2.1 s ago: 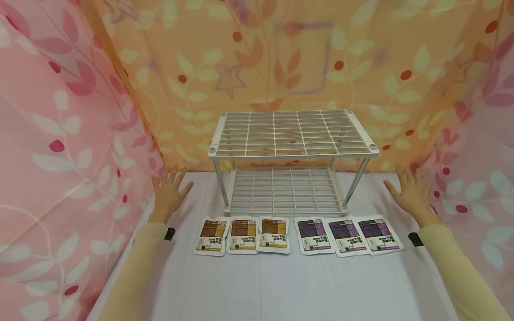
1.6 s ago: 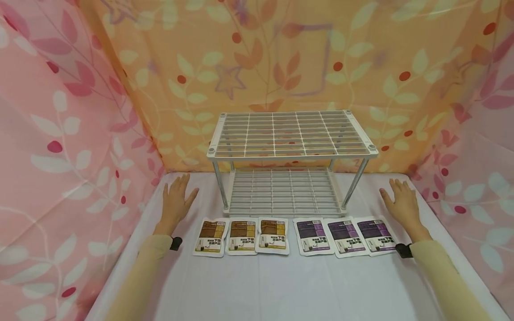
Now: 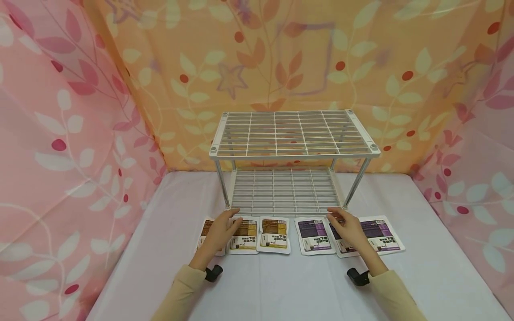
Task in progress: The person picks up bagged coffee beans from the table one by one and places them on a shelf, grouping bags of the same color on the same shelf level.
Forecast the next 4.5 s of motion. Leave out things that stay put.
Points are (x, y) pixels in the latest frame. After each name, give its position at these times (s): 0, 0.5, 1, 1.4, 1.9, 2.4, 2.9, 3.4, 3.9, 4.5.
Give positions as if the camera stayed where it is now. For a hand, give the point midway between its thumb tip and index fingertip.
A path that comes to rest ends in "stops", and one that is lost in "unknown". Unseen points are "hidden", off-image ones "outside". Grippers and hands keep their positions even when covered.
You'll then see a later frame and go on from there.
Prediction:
yellow-brown and white coffee bag: (274, 235) (274, 235) (274, 235) (274, 235) (275, 234) (275, 233) (278, 228) (285, 219) (292, 209) (304, 198)
left hand: (239, 216) (251, 222) (258, 227) (261, 229) (263, 232) (264, 237) (268, 232) (276, 226) (283, 217) (294, 207)
right hand: (328, 214) (309, 220) (296, 226) (286, 231) (285, 235) (285, 236) (287, 230) (295, 224) (303, 215) (317, 206)

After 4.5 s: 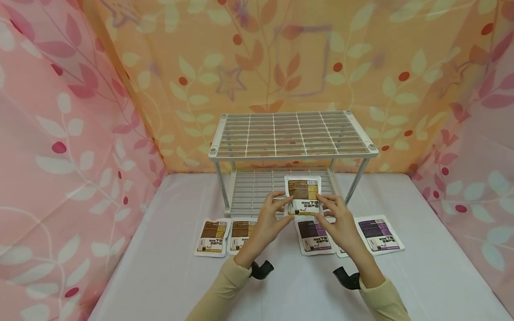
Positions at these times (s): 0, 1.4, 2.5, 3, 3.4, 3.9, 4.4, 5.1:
yellow-brown and white coffee bag: (304, 198) (328, 181) (338, 149) (338, 140) (336, 135) (337, 134) (339, 131) (341, 133)
left hand: (294, 207) (315, 196) (327, 163) (330, 151) (333, 145) (337, 143) (343, 142) (346, 144)
right hand: (316, 206) (343, 196) (352, 164) (353, 151) (353, 143) (353, 139) stops

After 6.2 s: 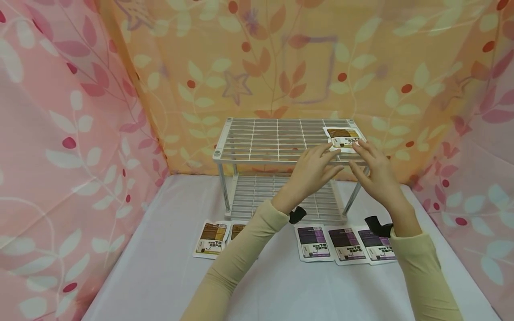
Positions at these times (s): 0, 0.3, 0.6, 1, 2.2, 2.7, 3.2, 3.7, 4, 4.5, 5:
left hand: (342, 159) (338, 162) (332, 166) (325, 175) (304, 197) (296, 205) (285, 212) (270, 222) (265, 226) (254, 230) (250, 235)
right hand: (351, 154) (349, 157) (346, 163) (340, 172) (318, 194) (306, 204) (291, 213) (281, 220) (275, 223) (267, 230) (260, 236)

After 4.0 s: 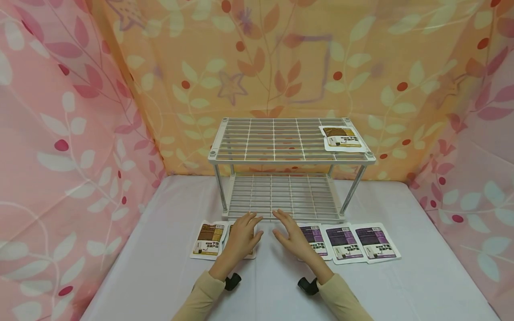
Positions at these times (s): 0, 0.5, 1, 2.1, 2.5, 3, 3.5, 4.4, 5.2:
yellow-brown and white coffee bag: (240, 240) (240, 240) (240, 240) (247, 239) (250, 239) (258, 238) (266, 231) (274, 219) (279, 207)
left hand: (262, 226) (251, 230) (247, 235) (250, 239) (254, 240) (256, 241) (260, 234) (269, 228) (272, 219)
right hand: (272, 223) (264, 230) (257, 236) (256, 238) (258, 240) (266, 240) (275, 234) (285, 227) (289, 219)

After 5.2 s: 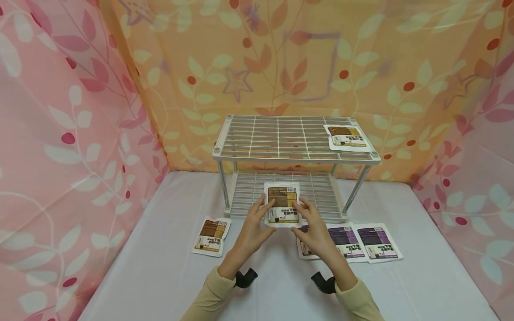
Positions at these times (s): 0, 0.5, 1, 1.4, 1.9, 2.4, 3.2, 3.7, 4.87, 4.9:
yellow-brown and white coffee bag: (283, 204) (286, 197) (289, 190) (293, 181) (294, 171) (292, 163) (292, 147) (293, 142) (291, 138) (291, 138)
left hand: (275, 216) (277, 211) (280, 206) (283, 199) (283, 189) (283, 180) (284, 161) (287, 152) (289, 145) (289, 144)
right hand: (292, 217) (295, 212) (299, 207) (301, 201) (302, 191) (301, 181) (300, 162) (301, 153) (300, 143) (300, 143)

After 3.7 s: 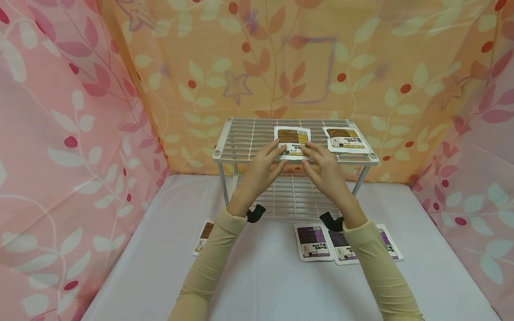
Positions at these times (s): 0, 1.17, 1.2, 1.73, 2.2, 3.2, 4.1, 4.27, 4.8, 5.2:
left hand: (286, 154) (288, 147) (288, 146) (289, 147) (289, 148) (282, 157) (267, 176) (264, 179) (251, 187) (243, 195)
right hand: (300, 154) (299, 145) (299, 145) (298, 146) (300, 147) (294, 158) (287, 177) (285, 180) (270, 194) (262, 202)

